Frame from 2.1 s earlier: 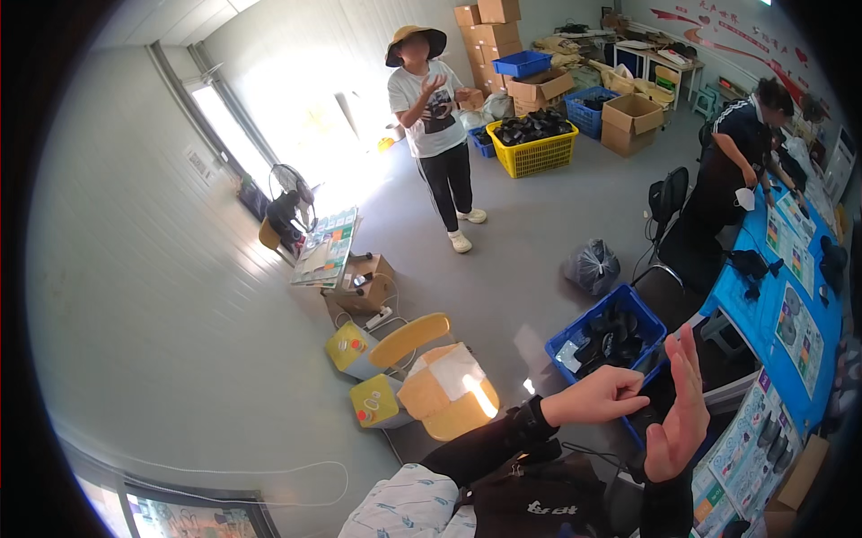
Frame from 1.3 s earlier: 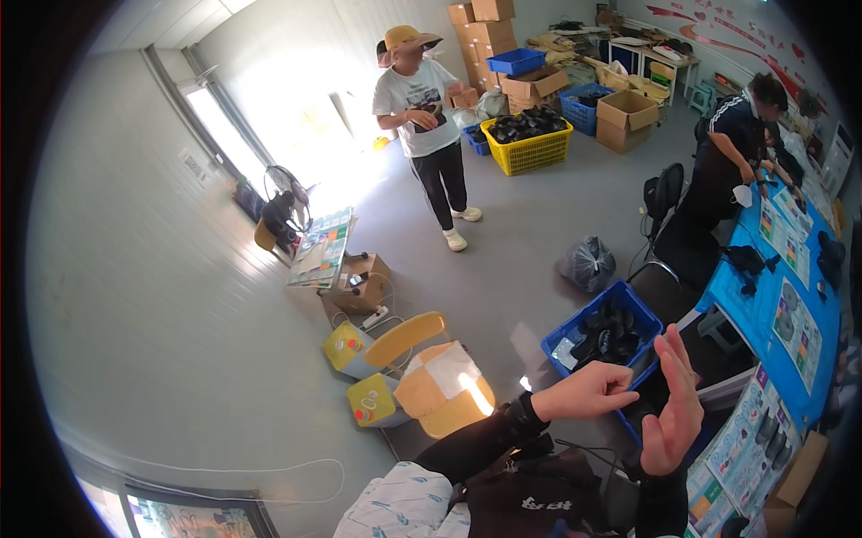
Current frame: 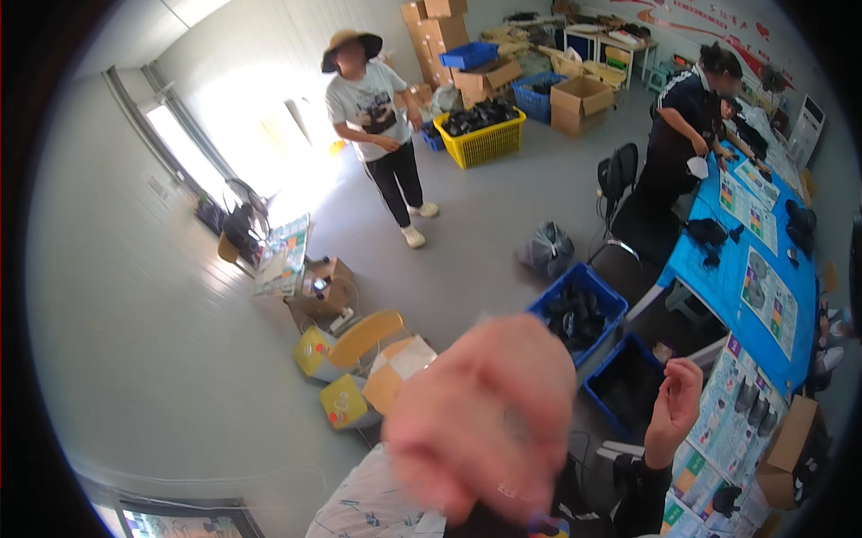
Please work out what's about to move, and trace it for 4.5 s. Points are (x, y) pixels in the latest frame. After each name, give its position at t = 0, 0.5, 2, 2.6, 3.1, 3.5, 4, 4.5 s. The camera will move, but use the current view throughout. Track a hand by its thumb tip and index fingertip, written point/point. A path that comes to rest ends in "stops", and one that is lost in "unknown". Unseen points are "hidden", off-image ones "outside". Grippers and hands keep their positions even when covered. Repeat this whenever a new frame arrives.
left hand: (478, 502)/(521, 486) outside (497, 319)/(479, 275) (445, 386)/(458, 368) (465, 439)/(479, 427) (472, 410)/(495, 352) (420, 407)/(470, 345) (356, 401)/(383, 321)
right hand: (665, 391)/(671, 367) (666, 406)/(670, 390) (554, 465)/(564, 456) (536, 389)/(540, 385) outside (586, 422)/(703, 411) (438, 453)/(533, 416) (443, 517)/(440, 480)

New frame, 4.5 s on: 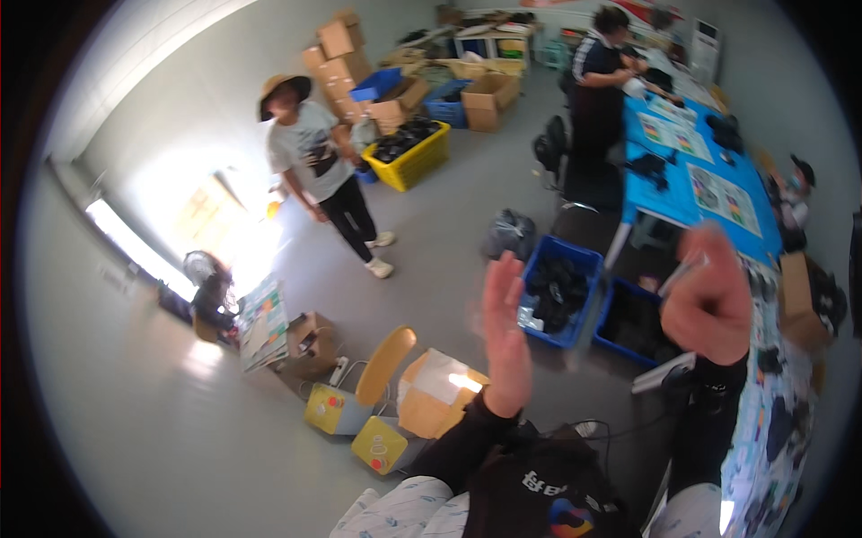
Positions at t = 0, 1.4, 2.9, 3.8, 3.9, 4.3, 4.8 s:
left hand: (520, 335)/(496, 262) (518, 334)/(499, 285) (527, 323)/(519, 289) (538, 330)/(540, 316) (542, 349)/(543, 336) (523, 386)/(518, 376) (559, 392)/(555, 380)
right hand: (674, 355)/(670, 298) (601, 359)/(607, 289) (612, 344)/(602, 328) (602, 344)/(592, 334) (599, 348)/(590, 339) (607, 389)/(608, 375) (623, 386)/(634, 356)

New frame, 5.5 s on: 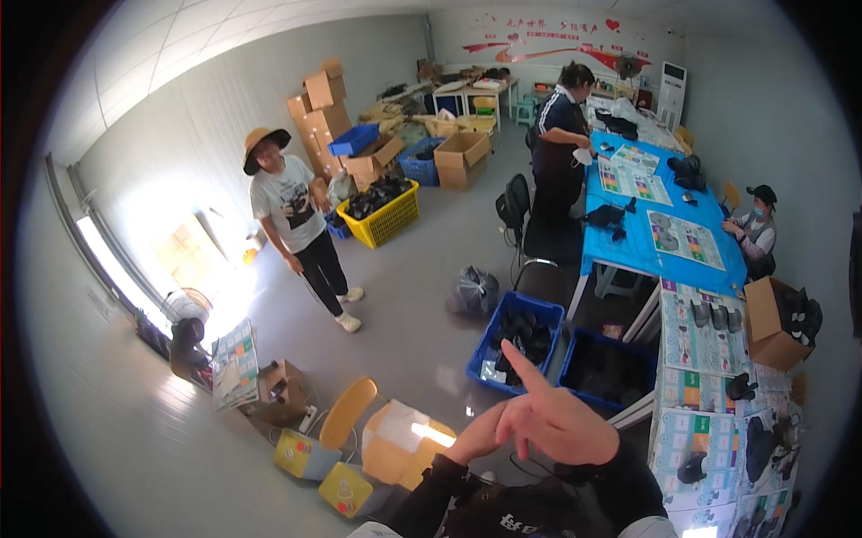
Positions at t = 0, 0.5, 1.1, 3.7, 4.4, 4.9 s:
left hand: (523, 423)/(528, 397) (475, 384)/(457, 349) (413, 378)/(444, 404) (460, 415)/(447, 400) (418, 386)/(387, 375) (448, 404)/(439, 389)
right hand: (509, 414)/(521, 333) (580, 378)/(510, 363) (540, 435)/(540, 424) (538, 482)/(493, 483) unknown

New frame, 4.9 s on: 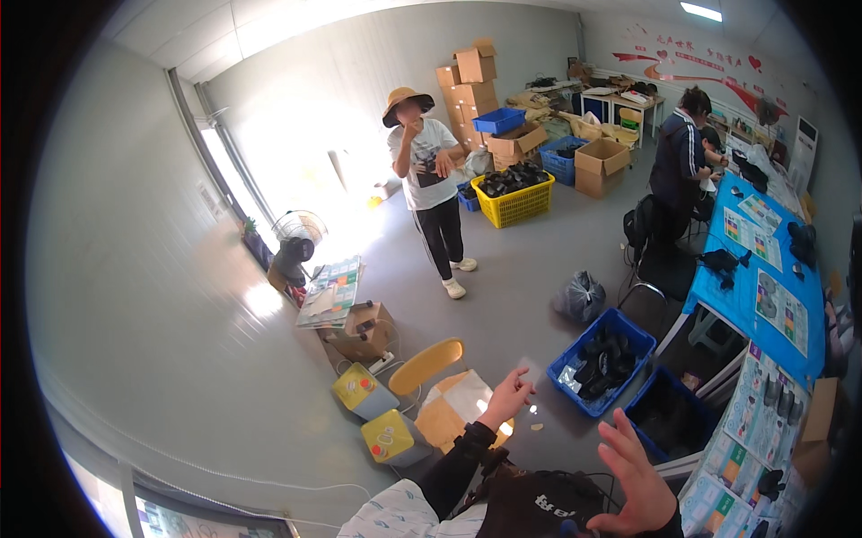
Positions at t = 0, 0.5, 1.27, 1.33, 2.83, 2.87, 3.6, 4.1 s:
left hand: (529, 384)/(526, 369) (544, 398)/(545, 389) (555, 412)/(553, 396) (555, 415)/(554, 399) (563, 414)/(562, 398) (562, 413)/(560, 397) (562, 383)/(561, 374) (594, 376)/(591, 367)
right hand: (582, 526)/(598, 448) (596, 493)/(610, 444) (610, 490)/(619, 459) (609, 492)/(618, 462) (646, 506)/(672, 450) (633, 485)/(644, 444) (631, 407)/(629, 399) (728, 315)/(727, 315)

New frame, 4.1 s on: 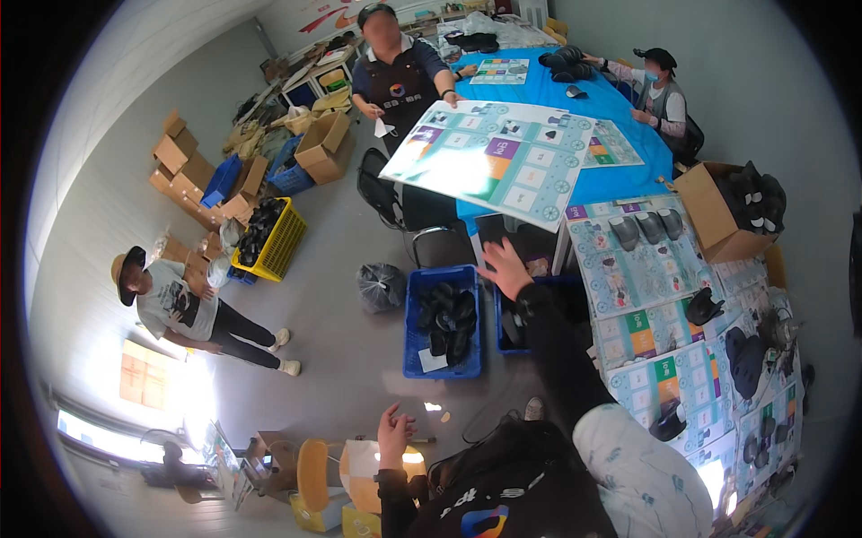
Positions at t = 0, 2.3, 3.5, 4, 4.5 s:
left hand: (404, 417)/(397, 407) (377, 379)/(342, 356) (437, 457)/(431, 444) (461, 460)/(453, 447) (455, 422)/(512, 416)
right hand: (488, 251)/(493, 237) (727, 312)/(723, 308) (560, 452)/(554, 448) (561, 458)/(563, 439) (469, 415)/(489, 419)

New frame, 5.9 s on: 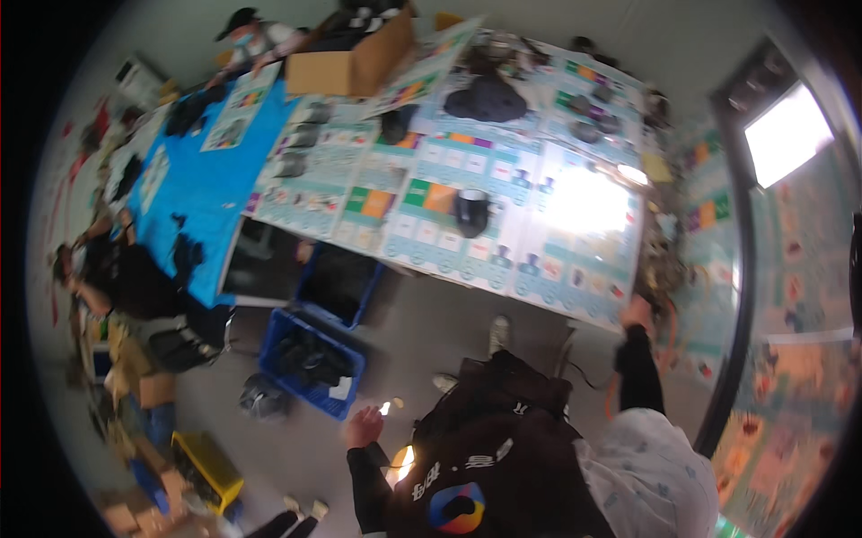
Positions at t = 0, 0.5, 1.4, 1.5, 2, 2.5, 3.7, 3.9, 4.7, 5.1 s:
black glue spray gun with hose: hidden hidden hidden hidden hidden (536, 272) hidden hidden (546, 213) (518, 196)
left hand: (367, 407)/(375, 402) (394, 353)/(400, 351) (402, 336)/(408, 334) (393, 340)/(400, 337) (352, 379)/(360, 374) (336, 373)/(345, 368) outside (194, 480)/(217, 468) (408, 236)/(418, 244) (465, 218)/(464, 215)
right hand: (627, 304)/(631, 303) (541, 252)/(545, 244) (525, 263)/(520, 255) (516, 266)/(511, 257) (468, 290)/(458, 283) (536, 288)/(536, 285) (503, 221)/(503, 225) (536, 226)/(537, 230) (547, 226)/(543, 224) (519, 207)/(516, 205)

